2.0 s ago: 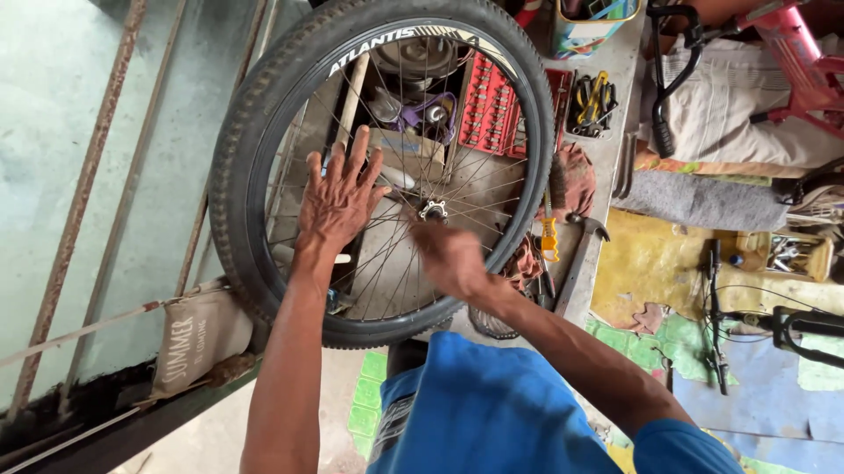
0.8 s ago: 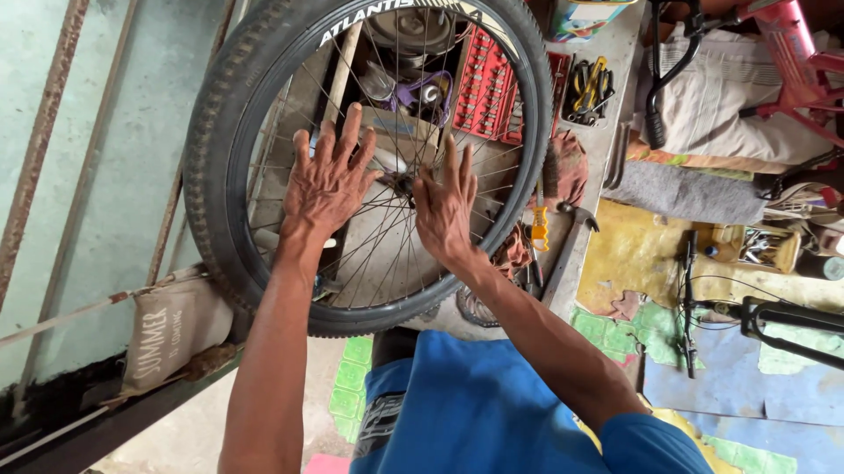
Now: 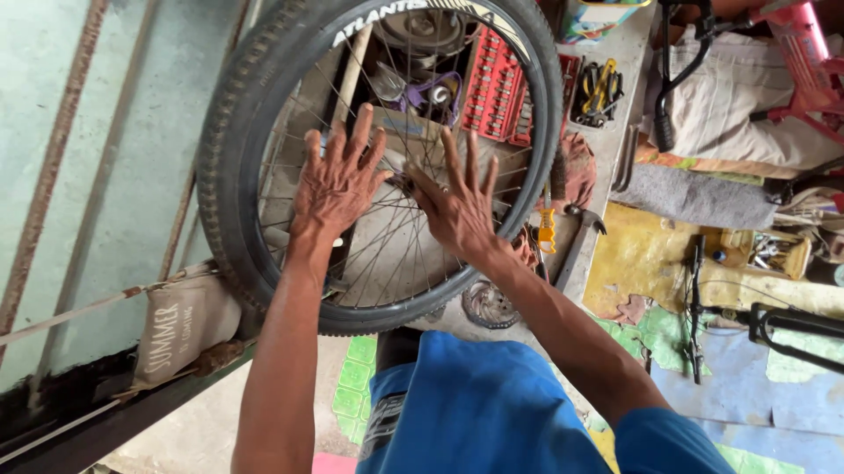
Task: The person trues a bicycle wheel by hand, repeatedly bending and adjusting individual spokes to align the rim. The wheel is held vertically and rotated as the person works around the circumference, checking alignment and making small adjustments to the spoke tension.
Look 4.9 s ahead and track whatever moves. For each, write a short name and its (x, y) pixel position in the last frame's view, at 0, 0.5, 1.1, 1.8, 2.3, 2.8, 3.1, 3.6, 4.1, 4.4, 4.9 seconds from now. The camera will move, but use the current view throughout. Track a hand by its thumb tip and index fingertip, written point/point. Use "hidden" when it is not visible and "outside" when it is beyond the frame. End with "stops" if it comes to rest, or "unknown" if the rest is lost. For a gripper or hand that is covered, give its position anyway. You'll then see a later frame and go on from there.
left hand: (383, 172)/(380, 130) (384, 172)/(379, 130) (383, 172)/(379, 130) (378, 174)/(374, 132) (375, 173)/(370, 131) (373, 174)/(369, 131) (373, 174)/(368, 132) (371, 174)/(366, 132) stops
right hand: (415, 187)/(406, 166) (428, 181)/(412, 160) (449, 173)/(435, 153) (467, 189)/(452, 168) (456, 188)/(445, 168) (448, 186)/(438, 169) (449, 185)/(438, 164) (469, 201)/(464, 182) (446, 211)/(447, 189) (450, 212)/(451, 185) (441, 199)/(440, 170)

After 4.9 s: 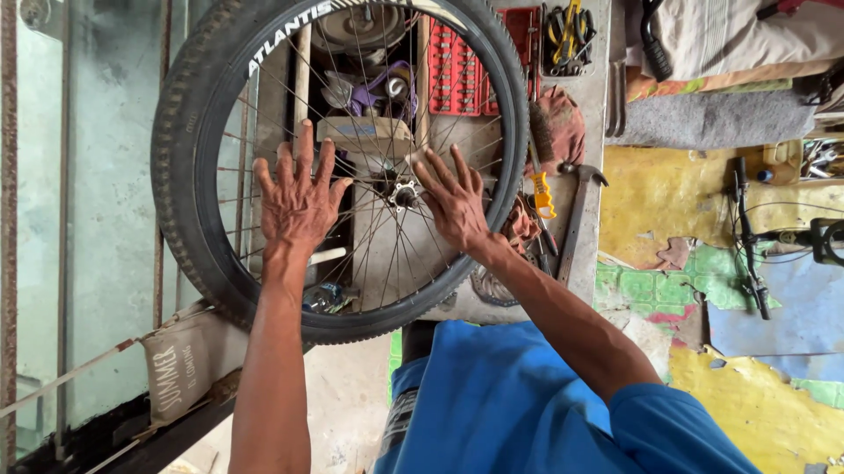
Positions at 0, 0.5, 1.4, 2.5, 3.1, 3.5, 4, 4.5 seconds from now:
small reddish-brown rag: (520, 228) (520, 228) (516, 225) (513, 233) (482, 228) (471, 224) (459, 222) (447, 186)
left hand: (344, 183)/(328, 142) (344, 182)/(328, 141) (348, 175)/(332, 137) (368, 170)/(347, 130) (477, 221)/(473, 187) (459, 205)/(459, 204) (433, 230)/(427, 211) (358, 200)/(345, 175)
right hand: (424, 190)/(415, 161) (424, 201)/(423, 172) (500, 222)/(503, 213) (514, 218)/(520, 211) (500, 222)/(494, 214) (521, 216)/(525, 200) (469, 197)/(463, 202) (444, 181)/(439, 161)

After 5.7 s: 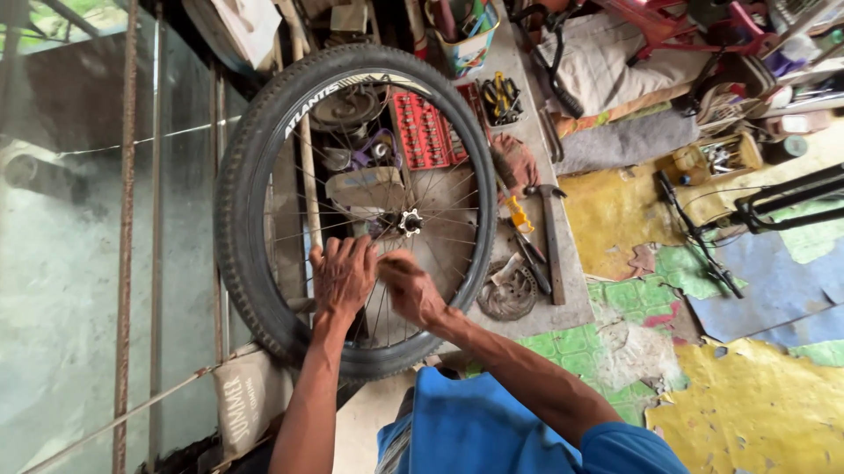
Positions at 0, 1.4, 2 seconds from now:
small reddish-brown rag: (396, 262) (375, 231) (469, 222)
left hand: (372, 247)/(366, 237) (368, 238)/(351, 219) (412, 255)/(386, 225)
right hand: (393, 267)/(378, 252) (377, 238)/(376, 232) (453, 231)/(447, 228)

